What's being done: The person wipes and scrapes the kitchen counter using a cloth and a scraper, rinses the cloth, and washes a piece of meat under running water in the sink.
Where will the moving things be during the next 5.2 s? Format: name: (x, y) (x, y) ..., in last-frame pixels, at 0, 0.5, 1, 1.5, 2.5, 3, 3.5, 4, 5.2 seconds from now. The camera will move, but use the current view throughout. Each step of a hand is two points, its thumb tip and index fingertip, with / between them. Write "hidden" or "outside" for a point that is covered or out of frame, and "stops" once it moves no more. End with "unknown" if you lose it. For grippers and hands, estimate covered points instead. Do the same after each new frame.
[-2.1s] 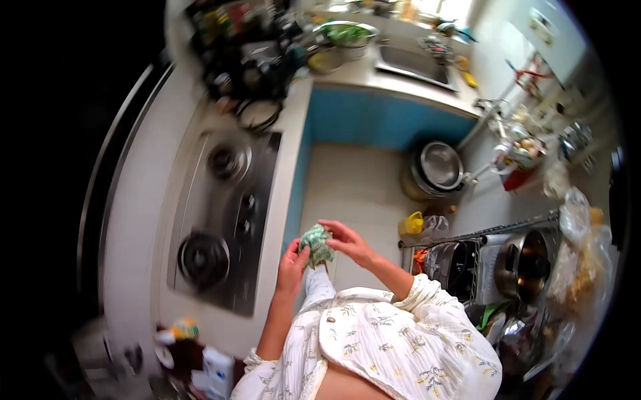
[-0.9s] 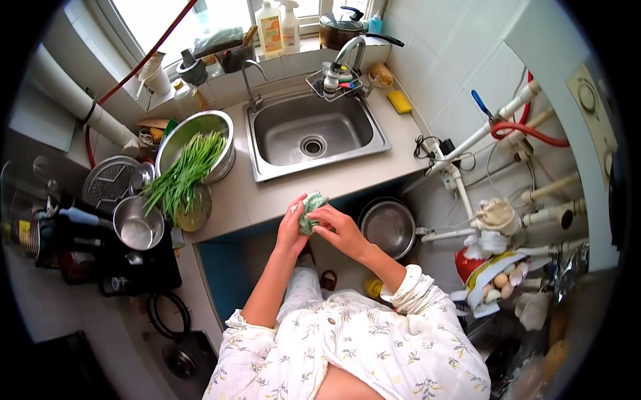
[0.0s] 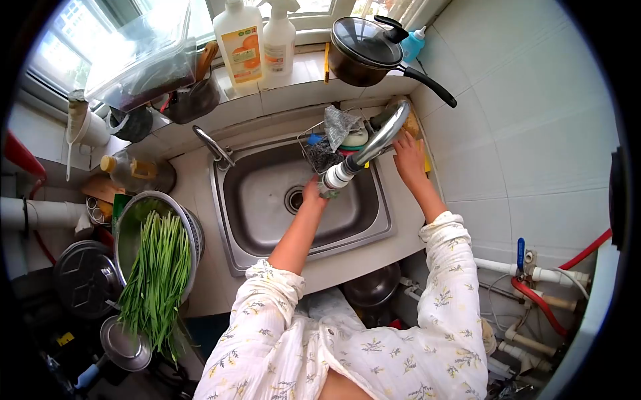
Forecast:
green patterned cloth: (327, 190) (327, 197) hidden hidden (314, 204) (315, 198) (315, 202) hidden hidden
left hand: (317, 172)/(322, 170) (311, 177)/(321, 175) (311, 183)/(313, 177) (312, 187)/(311, 180) (308, 192)/(315, 189) (315, 187)/(316, 183) (308, 182)/(317, 183) (298, 180)/(305, 194) (297, 208)/(290, 213)
right hand: (398, 157)/(396, 142) (334, 185)/(331, 179) (316, 199)/(315, 187) (311, 194)/(311, 185) (320, 207)/(319, 199) (323, 212)/(318, 205) (361, 194)/(364, 182) (391, 145)/(395, 139) (332, 240)/(332, 229)

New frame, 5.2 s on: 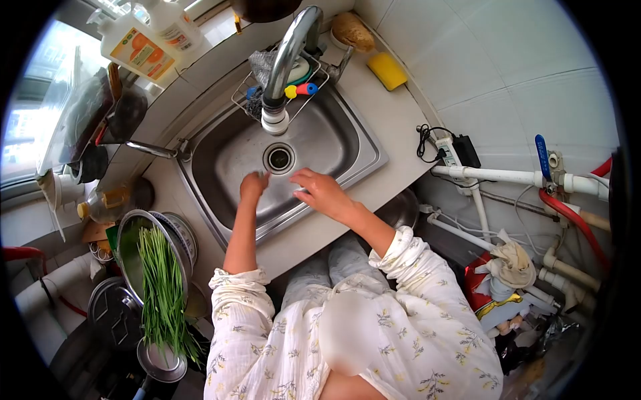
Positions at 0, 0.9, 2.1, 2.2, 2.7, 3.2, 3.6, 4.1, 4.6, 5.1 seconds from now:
green patterned cloth: hidden (408, 113) (358, 62) (342, 51) (352, 82) (363, 93) (387, 139) (334, 211) (262, 266) (285, 256)
left hand: (261, 170)/(256, 177) (358, 153)/(351, 140) (312, 169)/(311, 167) (312, 171)/(312, 169) (314, 170)/(314, 168) (312, 187)/(313, 183) (307, 218)/(308, 212) (274, 286)/(273, 279) (260, 315)/(258, 310) (256, 323)/(255, 318)
right hand: (297, 193)/(293, 181) (420, 113)/(425, 99) (357, 83)/(353, 68) (347, 69)/(339, 55) (367, 99)/(352, 82) (376, 113)/(363, 100) (396, 163)/(394, 142) (333, 225)/(328, 211) (260, 271)/(250, 265) (272, 258)/(264, 252)

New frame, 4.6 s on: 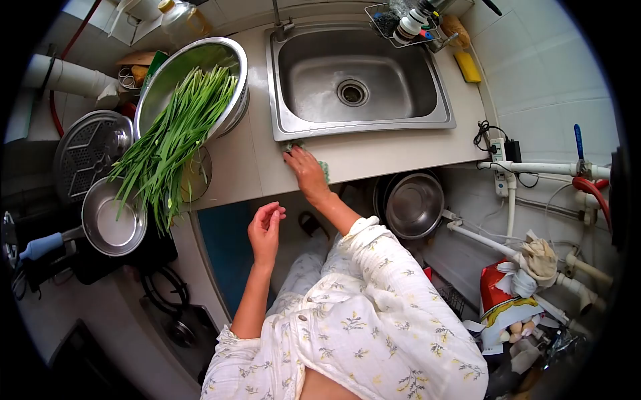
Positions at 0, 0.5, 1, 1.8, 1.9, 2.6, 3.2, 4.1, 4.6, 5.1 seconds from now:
green patterned cloth: (306, 160) (341, 158) (354, 155) (291, 148) (290, 150) (272, 167) (284, 158) (252, 161) (325, 148) (274, 160)
left hand: (277, 211)/(277, 205) (263, 225)/(263, 219) (261, 205)/(261, 199) (272, 212)/(271, 203) (268, 209)/(268, 200) (266, 208)/(262, 198) (300, 171)/(297, 154) (266, 169)/(264, 155) (334, 160)/(332, 144) (280, 178)/(274, 167)
right hand: (300, 165)/(293, 153) (321, 157)/(315, 146) (334, 155)/(327, 144) (289, 159)/(279, 151) (307, 156)/(293, 148) (272, 184)/(261, 167) (309, 167)/(301, 153) (277, 165)/(267, 153) (344, 162)/(335, 144) (331, 161)/(321, 150)

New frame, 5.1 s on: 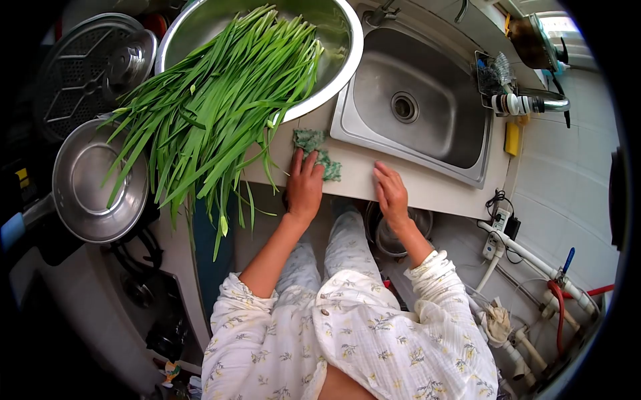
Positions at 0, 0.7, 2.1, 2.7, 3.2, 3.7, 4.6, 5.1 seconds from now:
green patterned cloth: (316, 153) (324, 107) (323, 151) (341, 189) (299, 161) stops
left hand: (320, 180)/(321, 166) (313, 117)/(324, 99) (333, 162)/(335, 152) (336, 212)/(344, 202) (278, 188)/(266, 176) (265, 343)/(264, 337) (279, 376)/(279, 373) (269, 394)/(269, 391)
right hand: (380, 184)/(376, 170) (397, 181)/(394, 164) (399, 182)/(398, 166) (397, 183)/(396, 168) (397, 203)/(398, 189) (323, 264)/(322, 254) (237, 399)/(236, 397) (225, 399)/outside

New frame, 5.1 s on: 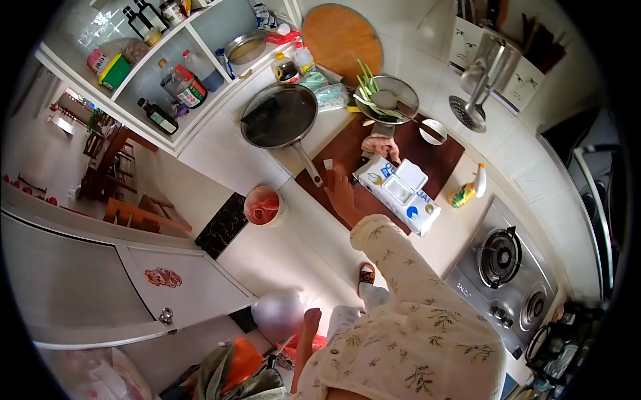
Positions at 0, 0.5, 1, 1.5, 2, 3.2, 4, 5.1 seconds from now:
red-handled metal scraper: (330, 172) (385, 224) outside hidden hidden hidden hidden hidden
left hand: (321, 313)/(319, 310) (325, 272)/(326, 269) (464, 358)/(477, 347) outside unknown
right hand: (329, 189)/(336, 174) (378, 240)/(381, 226) (451, 388)/(449, 380) outside outside outside outside outside

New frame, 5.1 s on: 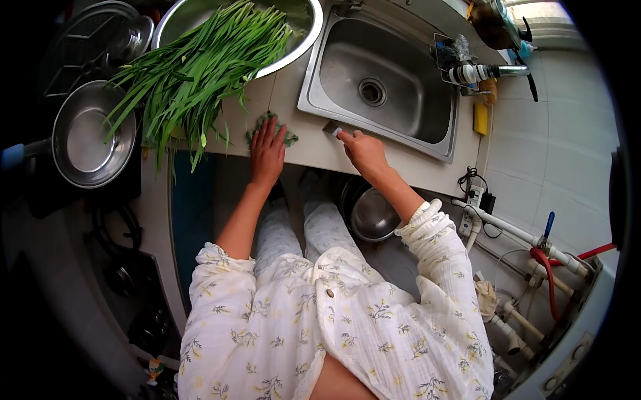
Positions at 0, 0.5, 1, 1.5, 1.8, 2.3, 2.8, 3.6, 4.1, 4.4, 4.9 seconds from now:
green patterned cloth: (270, 133) (270, 132) (269, 133) (271, 132) (272, 133) (269, 132) (291, 126) (299, 151) stops
red-handled metal scraper: (338, 132) (328, 130) (317, 125) (312, 126) (304, 122) (309, 129) (314, 131) (364, 141) (369, 144) (367, 140) (368, 149)
left hand: (282, 145)/(285, 126) (281, 146)/(284, 126) (282, 146)/(284, 126) (280, 145)/(283, 127) (279, 144)/(283, 127) (273, 141)/(277, 124) (286, 129)/(294, 116) (295, 155)/(303, 143) stops
right hand: (350, 144)/(343, 135) (342, 140)/(334, 133) (332, 135)/(325, 130) (322, 132)/(317, 128) (313, 130)/(310, 126) (319, 140)/(313, 131) (325, 145)/(317, 134) (369, 158)/(369, 147) (374, 159)/(372, 152) stops

